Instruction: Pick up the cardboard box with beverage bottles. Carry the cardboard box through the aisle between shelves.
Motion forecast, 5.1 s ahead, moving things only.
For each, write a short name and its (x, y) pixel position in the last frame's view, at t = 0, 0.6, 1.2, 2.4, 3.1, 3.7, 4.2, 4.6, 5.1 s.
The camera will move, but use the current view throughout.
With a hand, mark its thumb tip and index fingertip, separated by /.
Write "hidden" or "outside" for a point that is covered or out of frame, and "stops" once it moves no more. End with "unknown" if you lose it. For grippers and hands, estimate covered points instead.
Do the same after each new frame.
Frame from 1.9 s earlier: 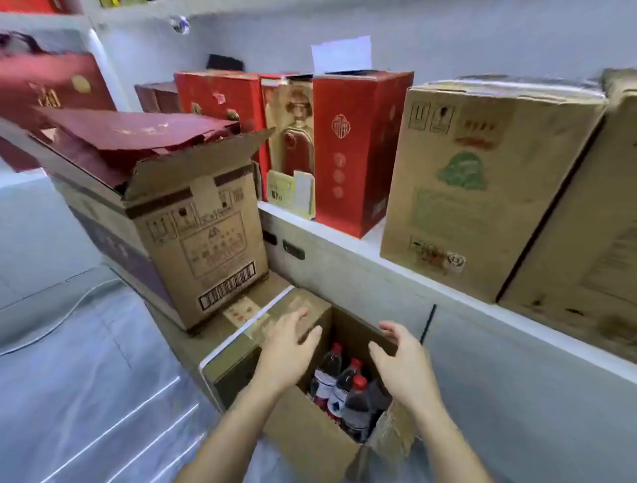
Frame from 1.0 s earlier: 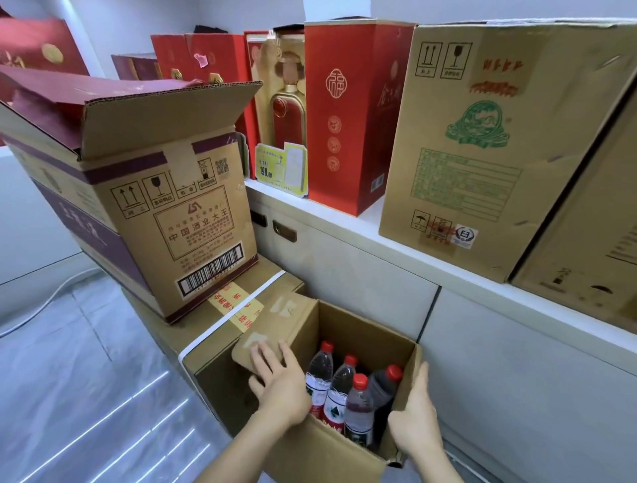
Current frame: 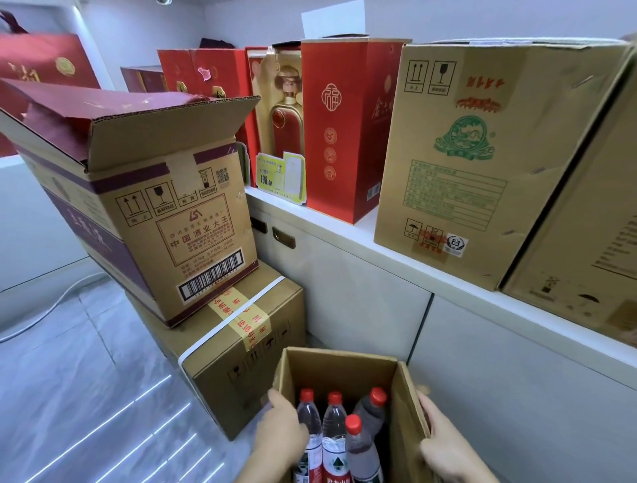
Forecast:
open brown cardboard box: (346, 423) (349, 436) (342, 427) hidden hidden hidden hidden hidden hidden
left hand: (294, 418)/(266, 383) (281, 433)/(287, 438) (243, 380)/(242, 386) unknown
right hand: (416, 448)/(400, 390) (415, 436)/(411, 441) (442, 407)/(443, 416) unknown

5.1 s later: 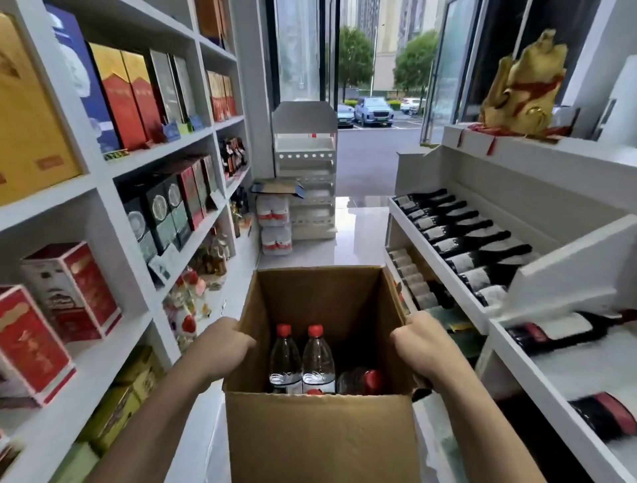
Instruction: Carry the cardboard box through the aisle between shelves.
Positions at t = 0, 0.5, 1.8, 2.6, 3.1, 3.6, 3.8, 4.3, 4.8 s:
open brown cardboard box: (320, 376) (303, 229) (326, 162) (364, 149) (397, 145) (437, 150) (453, 152) (494, 153) (530, 166)
left hand: (254, 339)/(251, 342) (272, 215)/(272, 219) (313, 156)/(311, 161) (355, 143)/(356, 144) (394, 137)/(395, 137) (436, 140)/(437, 141) (454, 143)/(453, 144) (502, 145)/(501, 146) (541, 162)/(540, 163)
right hand: (401, 343)/(397, 348) (348, 219)/(347, 218) (348, 158)/(346, 157) (381, 147)/(380, 144) (411, 143)/(408, 140) (449, 147)/(449, 148) (464, 149)/(464, 151) (498, 151)/(496, 148) (534, 164)/(533, 159)

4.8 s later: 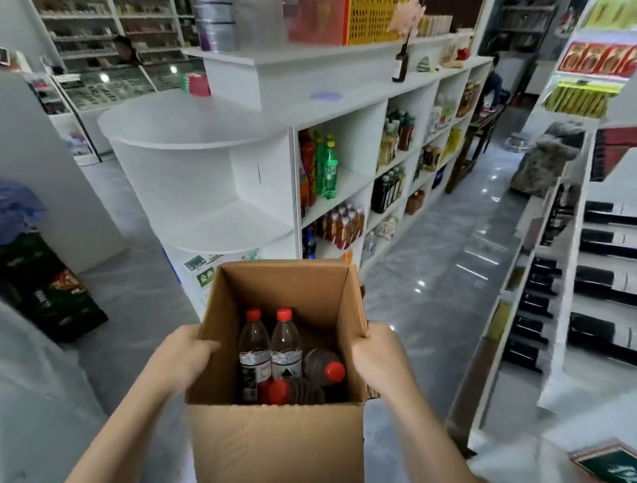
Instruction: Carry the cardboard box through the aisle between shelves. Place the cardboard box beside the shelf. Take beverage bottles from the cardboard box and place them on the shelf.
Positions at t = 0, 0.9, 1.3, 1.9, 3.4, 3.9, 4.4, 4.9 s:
open brown cardboard box: (279, 378) (317, 313) (323, 335) (323, 340) hidden (316, 316) hidden hidden
red-capped water bottle: (321, 367) (321, 367) (321, 367) (321, 367) hidden (318, 313) (281, 290) (267, 245)
left hand: (217, 348)/(217, 353) (293, 309)/(294, 312) (303, 332)/(303, 335) (307, 336)/(307, 338) unknown
right hand: (364, 344)/(364, 347) (347, 319)/(344, 321) (345, 338)/(342, 341) (346, 347)/(345, 346) unknown

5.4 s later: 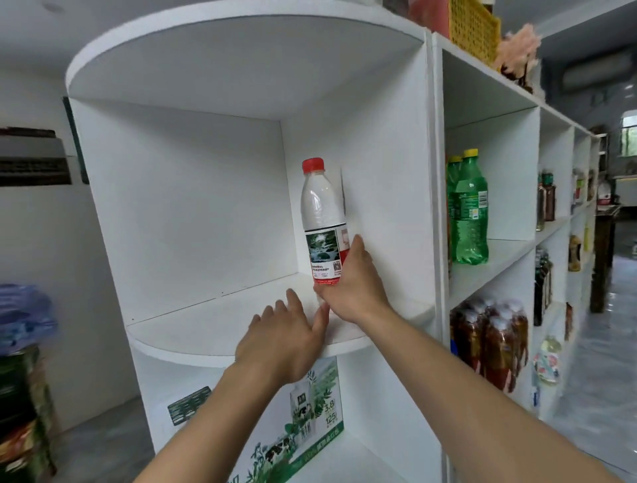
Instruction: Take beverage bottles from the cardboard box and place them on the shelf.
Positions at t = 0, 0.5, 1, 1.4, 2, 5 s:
red-capped water bottle: (324, 229) (283, 248) (292, 232) (289, 229) (282, 230) (282, 230)
left hand: (319, 306)/(294, 291) (309, 305)/(300, 319) (316, 312)/(300, 322) (314, 314)/(294, 315) (312, 308)/(305, 330) unknown
right hand: (314, 286)/(348, 243) (298, 276)/(303, 255) (284, 272)/(293, 255) (287, 264)/(301, 254) (324, 295)/(330, 289) (339, 302)/(365, 209)

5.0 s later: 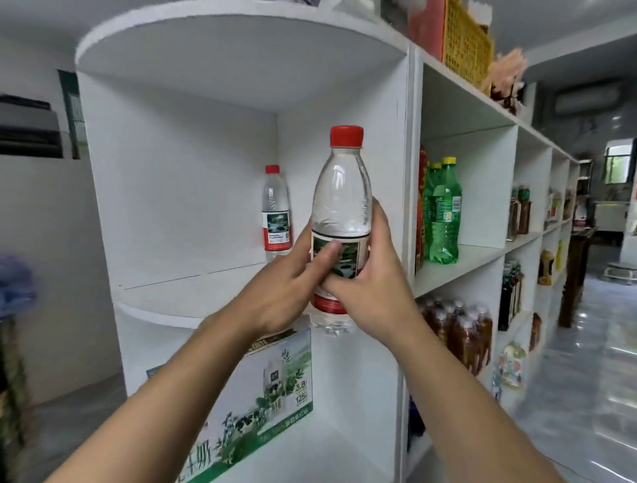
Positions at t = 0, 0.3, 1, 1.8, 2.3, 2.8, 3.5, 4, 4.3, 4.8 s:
red-capped water bottle: (340, 231) (292, 226) (298, 221) (290, 213) (287, 223) stops
red-capped water bottle: hidden hidden hidden hidden hidden outside outside outside outside (460, 482)
right hand: (311, 273)/(341, 195) (258, 250)/(289, 203) (274, 236)/(295, 227) (270, 270)/(284, 253) (405, 387)/(391, 366) outside outside outside outside outside/(458, 413)

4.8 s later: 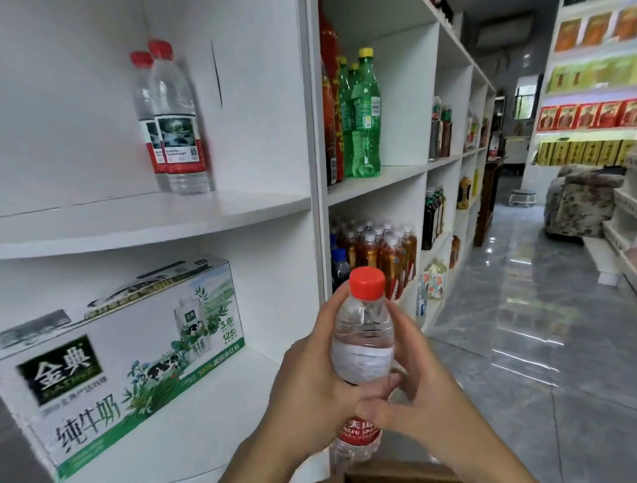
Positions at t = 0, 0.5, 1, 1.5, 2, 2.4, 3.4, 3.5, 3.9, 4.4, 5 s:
red-capped water bottle: (361, 368) (224, 81) (169, 109) (201, 121) (207, 122) (203, 145) (203, 145) (203, 145) hidden hidden hidden
left hand: (399, 384)/(365, 282) (211, 123)/(145, 0) (153, 176)/(164, 181) (157, 190)/(169, 204) (160, 191)/(167, 208) (154, 195)/(153, 210) (387, 285)/(391, 268) (396, 313)/(400, 293) (372, 430)/(371, 403) (353, 447)/(353, 421) (355, 472)/(362, 439)
right hand: (344, 423)/(364, 304) (204, 172)/(255, 49) (139, 144)/(182, 84) (172, 149)/(209, 127) (178, 151)/(222, 122) (194, 196)/(232, 151) (390, 272)/(383, 259) (395, 302)/(390, 287) (377, 440)/(369, 437) outside outside

